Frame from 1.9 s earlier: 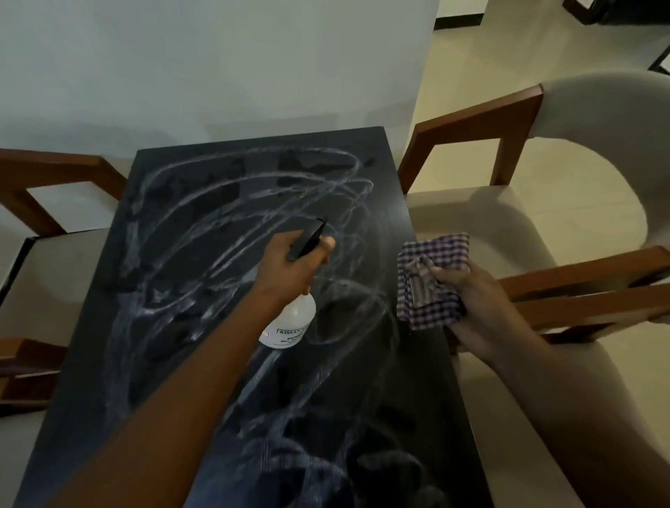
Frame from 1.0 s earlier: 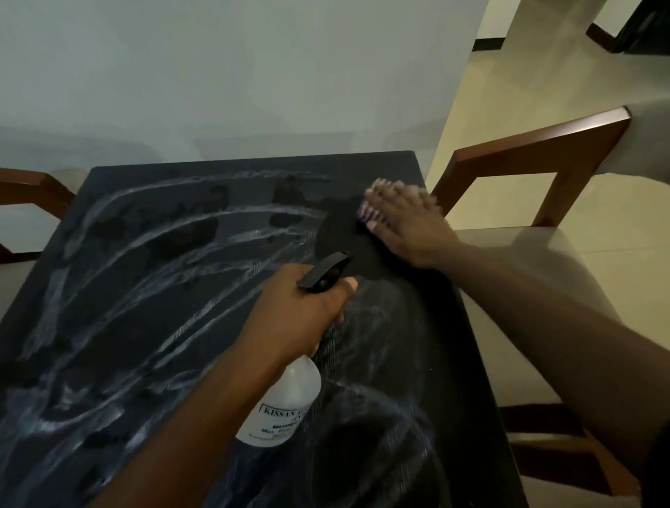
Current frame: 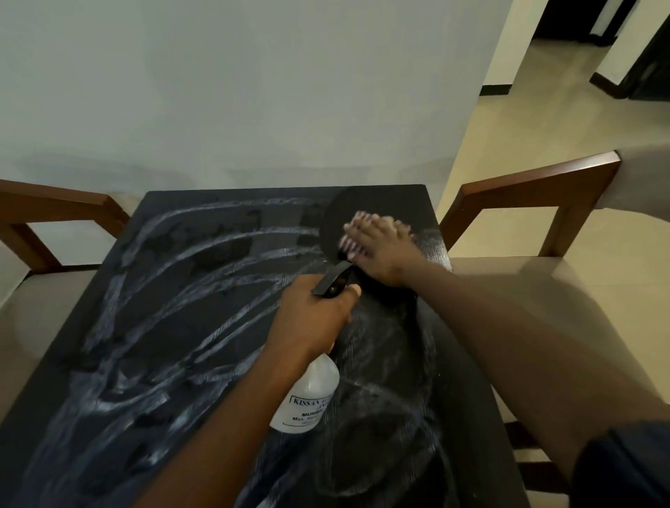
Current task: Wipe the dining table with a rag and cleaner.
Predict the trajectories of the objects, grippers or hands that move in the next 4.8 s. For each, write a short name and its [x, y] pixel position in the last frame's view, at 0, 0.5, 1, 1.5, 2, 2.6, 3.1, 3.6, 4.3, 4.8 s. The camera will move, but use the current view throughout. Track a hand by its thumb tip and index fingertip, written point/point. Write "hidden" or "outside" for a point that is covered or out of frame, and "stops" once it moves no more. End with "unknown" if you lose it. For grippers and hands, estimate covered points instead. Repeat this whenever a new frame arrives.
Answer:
white spray bottle with black trigger: [312, 373] [272, 385] [148, 378] [153, 365] [160, 368] [160, 366] [165, 365] [27, 373] [33, 378] [32, 378]
purple checkered rag: [374, 236] [394, 290] [366, 276] [217, 244] [390, 211] [236, 211] [379, 212] [230, 251] [231, 193] [140, 202]
left hand: [351, 283]/[343, 311] [310, 285]/[302, 314] [209, 295]/[194, 321] [201, 273]/[197, 296] [210, 277]/[204, 304] [207, 277]/[198, 304] [203, 274]/[200, 300] [71, 272]/[77, 298] [76, 276]/[79, 296] [79, 278]/[72, 301]
right hand: [352, 252]/[349, 222] [361, 302]/[368, 268] [335, 285]/[348, 255] [202, 275]/[201, 242] [361, 209]/[384, 194] [215, 228]/[219, 206] [348, 214]/[375, 197] [199, 268]/[211, 238] [207, 203]/[224, 183] [116, 214]/[131, 192]

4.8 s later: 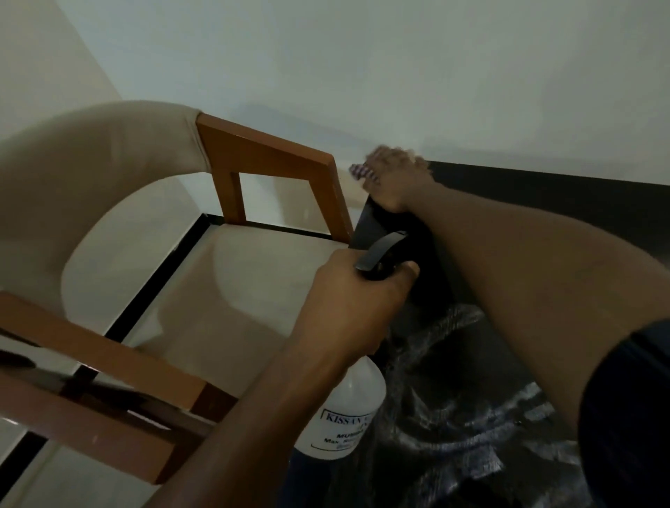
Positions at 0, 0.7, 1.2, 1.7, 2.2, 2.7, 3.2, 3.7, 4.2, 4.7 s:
white spray bottle with black trigger: [351, 385] [348, 393] outside hidden hidden hidden hidden outside outside outside
purple checkered rag: [385, 168] [412, 301] hidden outside outside outside outside outside outside outside
left hand: [409, 261]/[399, 291] [411, 261]/[404, 299] outside unknown
right hand: [362, 179]/[372, 155] [396, 321]/[385, 312] unknown

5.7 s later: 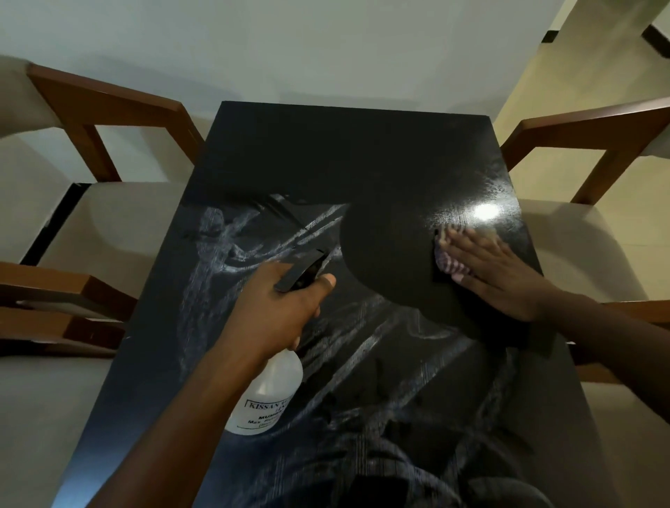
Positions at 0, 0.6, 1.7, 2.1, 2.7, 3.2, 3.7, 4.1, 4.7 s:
white spray bottle with black trigger: [272, 373] [235, 374] [181, 357] [136, 372] [111, 373] [96, 364] [79, 371] [78, 371] [81, 410]
purple checkered rag: [467, 251] [330, 279] [363, 216] [251, 215] [312, 207] [239, 272] [199, 212] [238, 225] [188, 275]
left hand: [327, 273]/[313, 300] [287, 275]/[281, 301] [236, 256]/[228, 282] [195, 270]/[191, 292] [164, 268]/[159, 299] [151, 260]/[148, 281] [134, 268]/[132, 287] [133, 265]/[129, 288] [154, 298]/[152, 311]
right hand: [457, 275]/[444, 240] [327, 309]/[305, 276] [345, 239]/[343, 208] [232, 235]/[227, 206] [291, 224]/[295, 195] [241, 297]/[219, 270] [180, 233]/[176, 203] [233, 249]/[220, 221] [182, 313]/[176, 295]

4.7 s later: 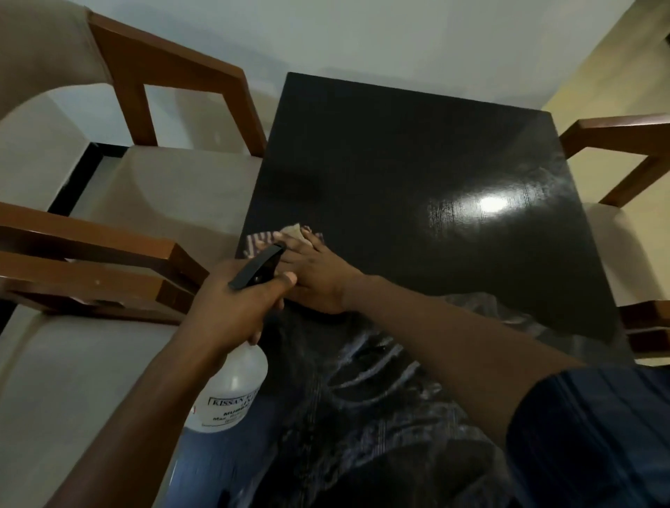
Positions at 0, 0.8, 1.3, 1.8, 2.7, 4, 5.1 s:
white spray bottle with black trigger: [234, 369] [210, 424] [185, 484] outside outside outside outside
purple checkered rag: [281, 249] [281, 322] [276, 279] [353, 341] [425, 354] [479, 328] [619, 416]
left hand: [289, 270]/[284, 282] [269, 313]/[265, 323] [251, 353]/[237, 382] [290, 376]/[281, 397] [389, 386]/[376, 411] [506, 394]/[494, 418] [595, 417]/[569, 439]
right hand: [278, 285]/[266, 267] [279, 356]/[255, 328] [260, 310]/[245, 271] [362, 372]/[333, 337] [435, 383]/[403, 348] [475, 363]/[449, 322] [619, 452]/[591, 404]

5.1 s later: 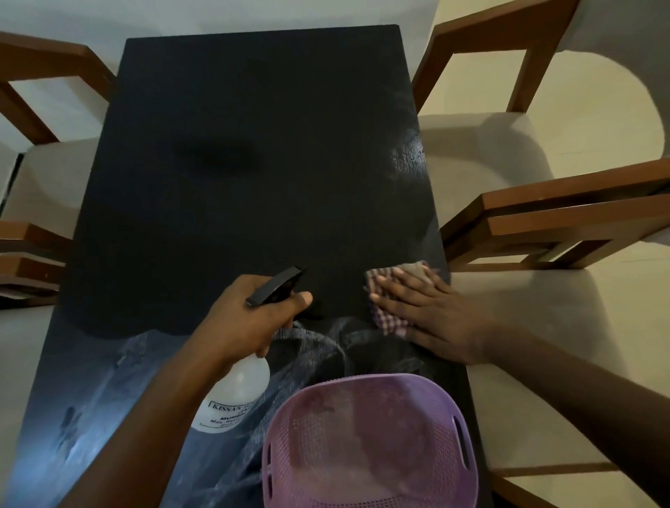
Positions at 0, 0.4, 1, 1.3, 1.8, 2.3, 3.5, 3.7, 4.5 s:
white spray bottle with black trigger: [238, 377] [205, 408] [147, 493] outside outside outside outside outside outside
purple checkered rag: [400, 296] [411, 224] [387, 304] [281, 274] [247, 325] [148, 351] [92, 471] [99, 371] outside
left hand: [308, 291]/[297, 314] [278, 316]/[270, 337] [216, 374]/[206, 402] [173, 405]/[171, 429] [106, 415]/[100, 451] [49, 453]/[48, 479] outside outside outside
right hand: [400, 326]/[377, 291] [395, 249]/[388, 214] [399, 332]/[367, 307] [285, 303]/[262, 274] [268, 346]/[229, 334] [146, 387]/[117, 354] [99, 507]/[66, 478] [100, 409]/[82, 370] outside

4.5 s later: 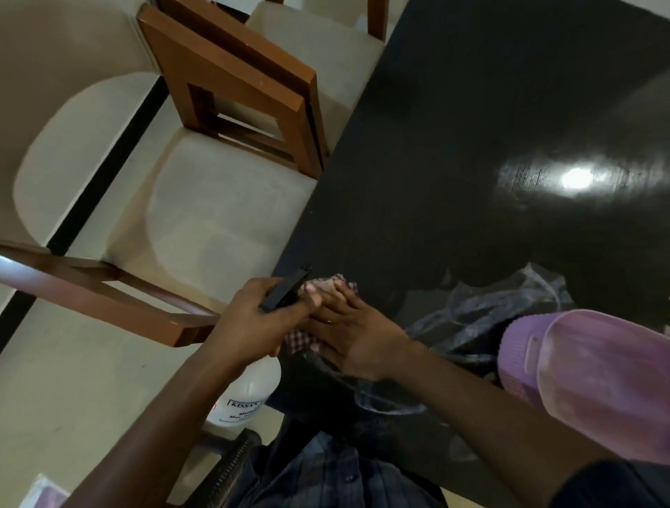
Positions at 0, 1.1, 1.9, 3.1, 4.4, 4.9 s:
white spray bottle with black trigger: [251, 376] [290, 414] [293, 451] outside outside outside
purple checkered rag: [317, 312] [442, 300] [430, 418] [448, 450] [268, 373] [356, 366]
left hand: [316, 295]/[313, 299] [379, 354]/[346, 367] [389, 397]/[366, 406] outside [258, 492]/outside [236, 469]/[219, 495]
right hand: [317, 343]/[300, 313] [425, 322]/[430, 283] [419, 448]/[411, 400] [439, 488]/[423, 439] [266, 404]/[237, 369] [343, 397]/[333, 352]

